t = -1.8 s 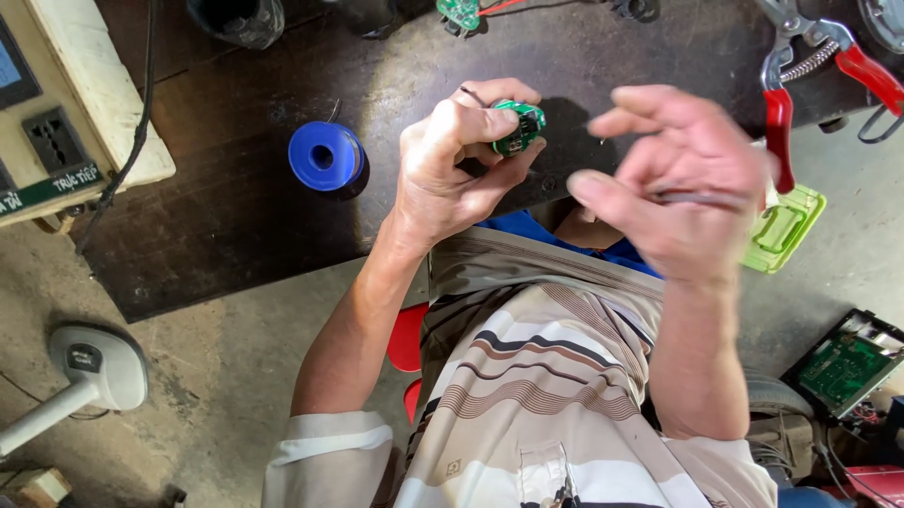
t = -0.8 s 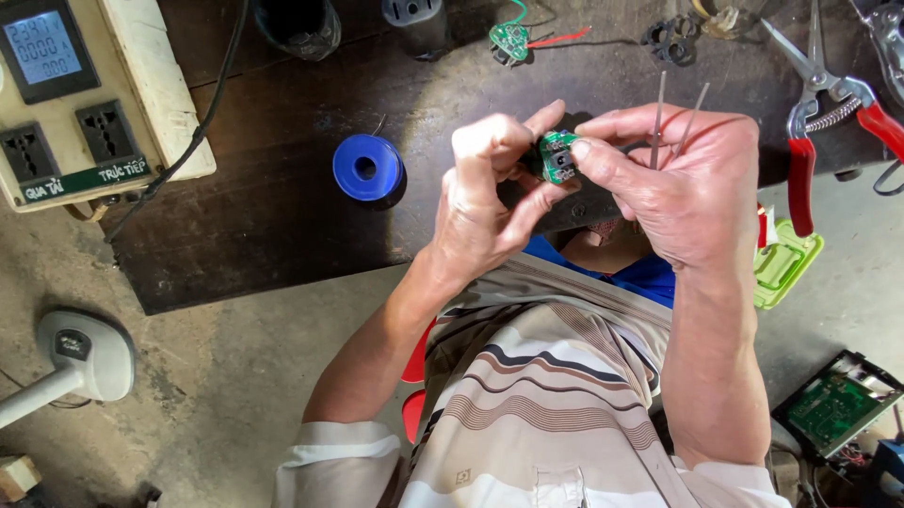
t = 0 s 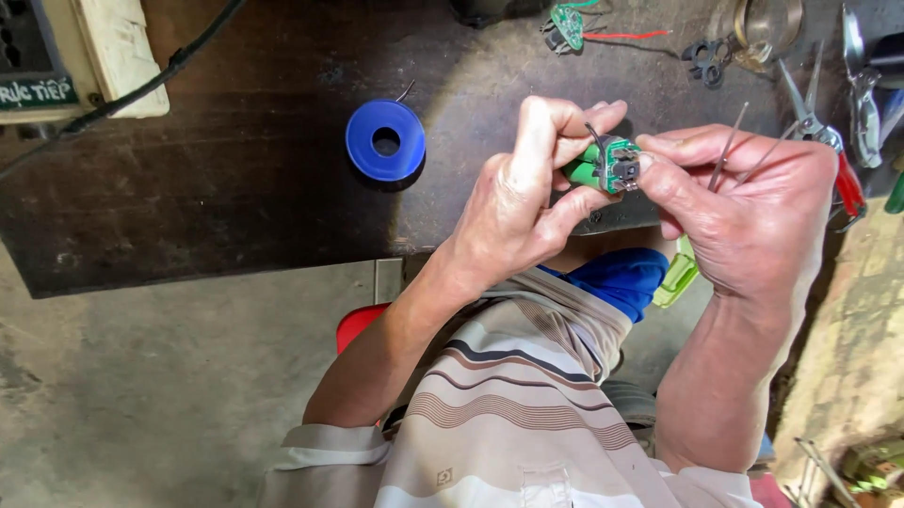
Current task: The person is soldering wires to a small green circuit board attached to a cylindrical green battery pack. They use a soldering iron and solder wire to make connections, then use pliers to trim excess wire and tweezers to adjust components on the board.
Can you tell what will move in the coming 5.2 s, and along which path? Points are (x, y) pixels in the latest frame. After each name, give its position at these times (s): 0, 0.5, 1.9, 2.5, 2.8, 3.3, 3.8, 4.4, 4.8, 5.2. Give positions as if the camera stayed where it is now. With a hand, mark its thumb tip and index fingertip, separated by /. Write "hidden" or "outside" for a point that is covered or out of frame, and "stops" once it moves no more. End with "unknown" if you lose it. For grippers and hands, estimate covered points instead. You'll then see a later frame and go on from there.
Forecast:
green battery pack with circuit board: (605, 165) (598, 164) (594, 159) (596, 160) (615, 167) (623, 156) (645, 167) (639, 176) stops
metal tweezers: (734, 161) (740, 159) (738, 160) (739, 159) (730, 161) (732, 162) (712, 224) (738, 189) (667, 226) (665, 213)
left hand: (614, 193)/(584, 134) (579, 184)/(599, 110) (562, 208)/(574, 171) (568, 189)/(567, 159) (604, 211)/(601, 140) (613, 183)/(641, 174) (611, 174)/(659, 175) (647, 177)/(648, 173) (635, 174)/(655, 171) (626, 175)/(651, 175)
right hand: (639, 154)/(647, 143) (642, 156)/(651, 151) (636, 151)/(650, 151) (640, 151)/(650, 150) (638, 155)/(646, 149) (643, 157)/(646, 148) (697, 234)/(703, 191) (724, 195)/(714, 156) (656, 245)/(678, 212) (675, 220)/(683, 208)

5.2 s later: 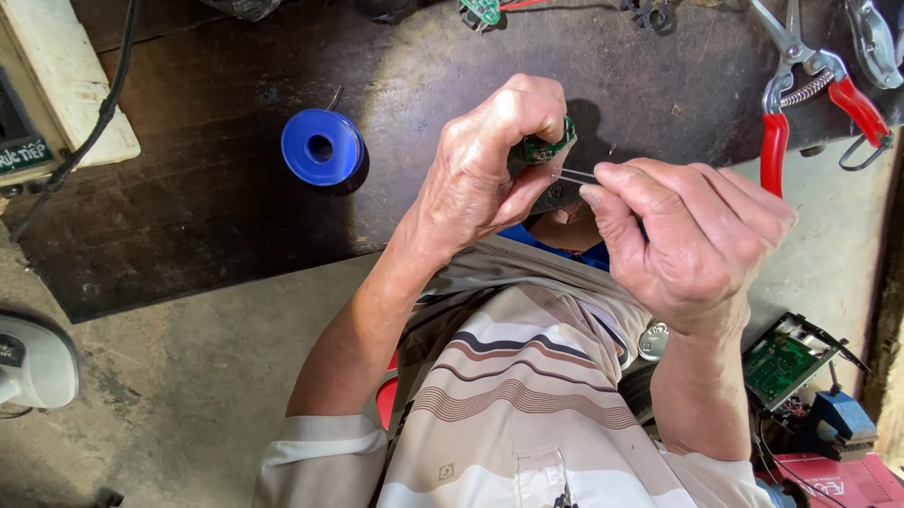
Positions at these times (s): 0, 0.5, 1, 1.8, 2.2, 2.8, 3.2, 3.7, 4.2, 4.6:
green battery pack with circuit board: (545, 143) (541, 147) (543, 148) (543, 149) (545, 152) (549, 147) (561, 146) (573, 150) (602, 150) (612, 148)
metal tweezers: (582, 178) (573, 170) (571, 168) (566, 168) (561, 167) (691, 235) (597, 187) (585, 184) (672, 202) (718, 88)
left hand: (538, 144)/(547, 141) (545, 141)/(553, 138) (547, 141)/(556, 136) (551, 141)/(552, 137) (543, 143)/(550, 141) (571, 154)/(553, 147) (542, 186)/(568, 166) (586, 185)/(576, 174) (580, 173)/(612, 169) (587, 164)/(624, 159)
right hand: (588, 184)/(604, 169) (575, 174)/(592, 162) (575, 172)/(592, 162) (568, 165)/(589, 159) (574, 170)/(585, 159) (602, 208)/(647, 155) (556, 175)/(576, 134) (568, 176)/(583, 146) (659, 172)/(680, 148) (767, 108)/(793, 92)

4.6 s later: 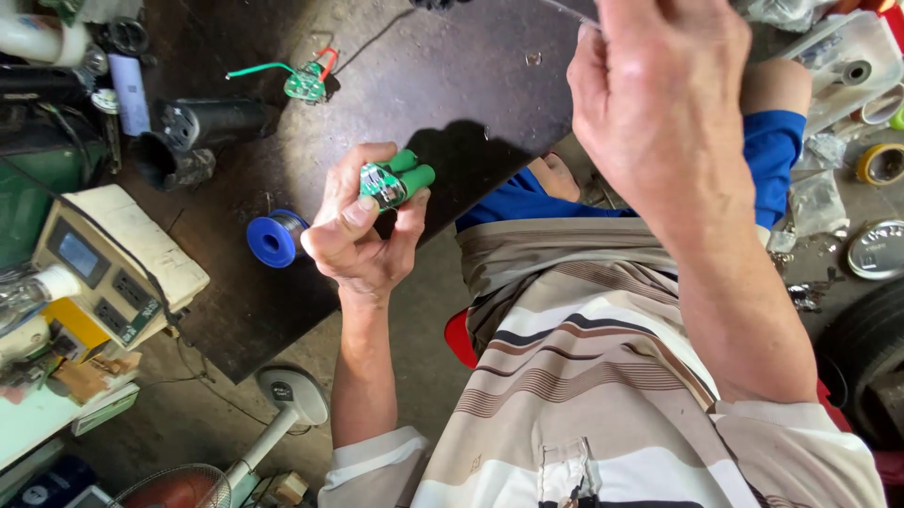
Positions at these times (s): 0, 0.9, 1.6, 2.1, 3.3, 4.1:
green battery pack with circuit board: (394, 181) (357, 198) (345, 211) (352, 207) (347, 207) (358, 213)
left hand: (412, 190)/(364, 205) (401, 206)/(372, 209) (344, 232)/(347, 175) (341, 230)/(348, 176) (326, 234)/(350, 180) (354, 222)/(349, 182)
right hand: (605, 21)/outside (362, 210)/(354, 206) (353, 219)/(353, 203) (374, 214)/(369, 199) (363, 219)/(358, 196) (353, 222)/(358, 200)

